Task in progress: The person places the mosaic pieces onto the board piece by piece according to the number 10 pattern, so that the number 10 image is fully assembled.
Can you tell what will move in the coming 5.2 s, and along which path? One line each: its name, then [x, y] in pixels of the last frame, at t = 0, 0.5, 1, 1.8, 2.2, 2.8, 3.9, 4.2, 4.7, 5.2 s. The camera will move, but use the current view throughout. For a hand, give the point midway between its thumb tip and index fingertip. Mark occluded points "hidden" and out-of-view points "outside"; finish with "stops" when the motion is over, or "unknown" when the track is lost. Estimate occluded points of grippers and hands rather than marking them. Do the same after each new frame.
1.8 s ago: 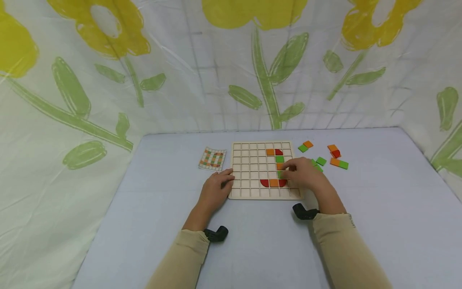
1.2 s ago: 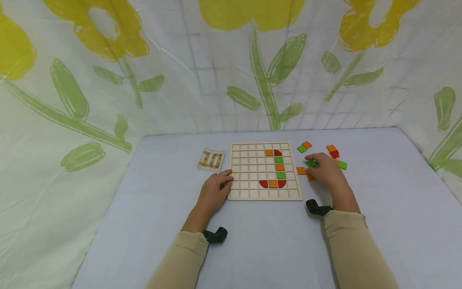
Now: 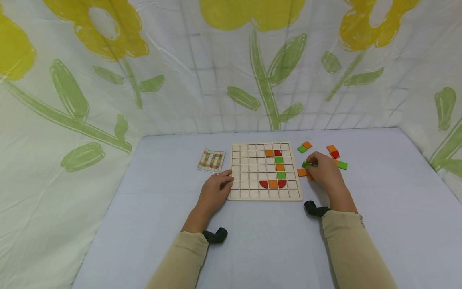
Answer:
green square tile: [307, 165] [278, 168] [262, 176] stops
orange square tile: [302, 173] [302, 173] [302, 173] [302, 173] [302, 173] [302, 173] [302, 171] [302, 170] [295, 166] [263, 166]
right hand: [304, 166] [277, 166] [260, 175] [260, 176] [258, 180] [298, 157] [297, 171] [298, 170] [291, 168] [261, 164]

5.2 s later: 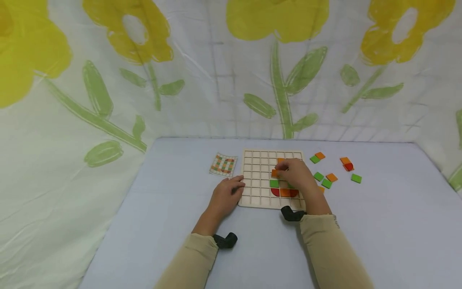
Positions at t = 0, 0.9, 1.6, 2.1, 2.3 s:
green square tile: [318, 177] [318, 177] [318, 177] [329, 175] [328, 175]
right hand: [273, 171] [282, 173] [323, 167] [314, 175] [313, 175]

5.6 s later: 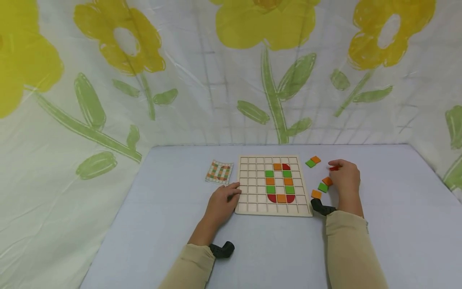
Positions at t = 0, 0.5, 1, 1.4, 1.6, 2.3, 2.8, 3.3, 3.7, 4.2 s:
red quarter-circle tile: [334, 169] [334, 168] [331, 169] [329, 167] [313, 163] [278, 166] [270, 164] stops
right hand: [329, 169] [330, 167] [326, 167] [320, 166] [305, 164] [272, 162] [269, 158] [266, 162] [267, 165] [286, 164]

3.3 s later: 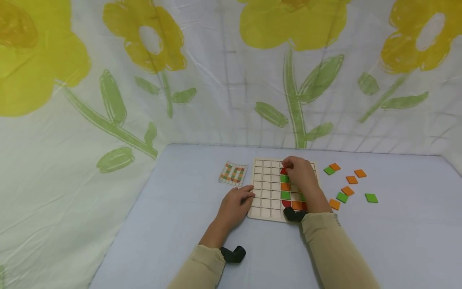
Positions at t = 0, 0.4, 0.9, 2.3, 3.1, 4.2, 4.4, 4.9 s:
orange square tile: [335, 167] [335, 167] [335, 167] hidden [334, 173] [261, 170] [257, 169] [258, 169]
right hand: [282, 166] [283, 169] [303, 169] [325, 170] [332, 172] [259, 168] stops

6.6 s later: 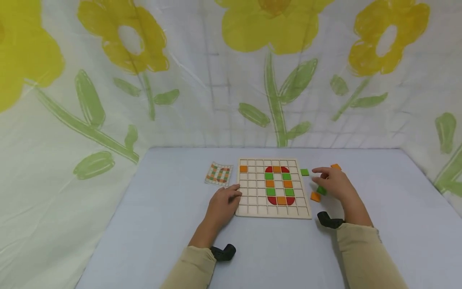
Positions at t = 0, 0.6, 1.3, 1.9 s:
green square tile: [305, 172] [305, 173] [306, 166] [295, 167]
right hand: [309, 175] [302, 175] [300, 164] [291, 164]

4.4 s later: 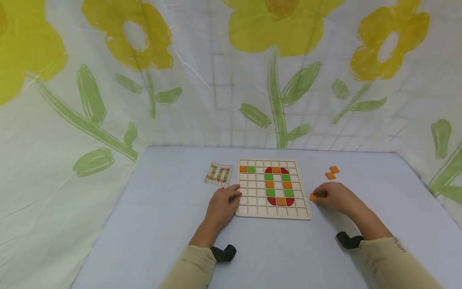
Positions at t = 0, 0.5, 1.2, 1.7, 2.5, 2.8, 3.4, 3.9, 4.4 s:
orange square tile: [315, 197] [314, 199] [276, 180] [255, 178] [251, 176] stops
right hand: [311, 199] [310, 200] [272, 181] [250, 174] [248, 178] [265, 170] [333, 177] [338, 189] [334, 193]

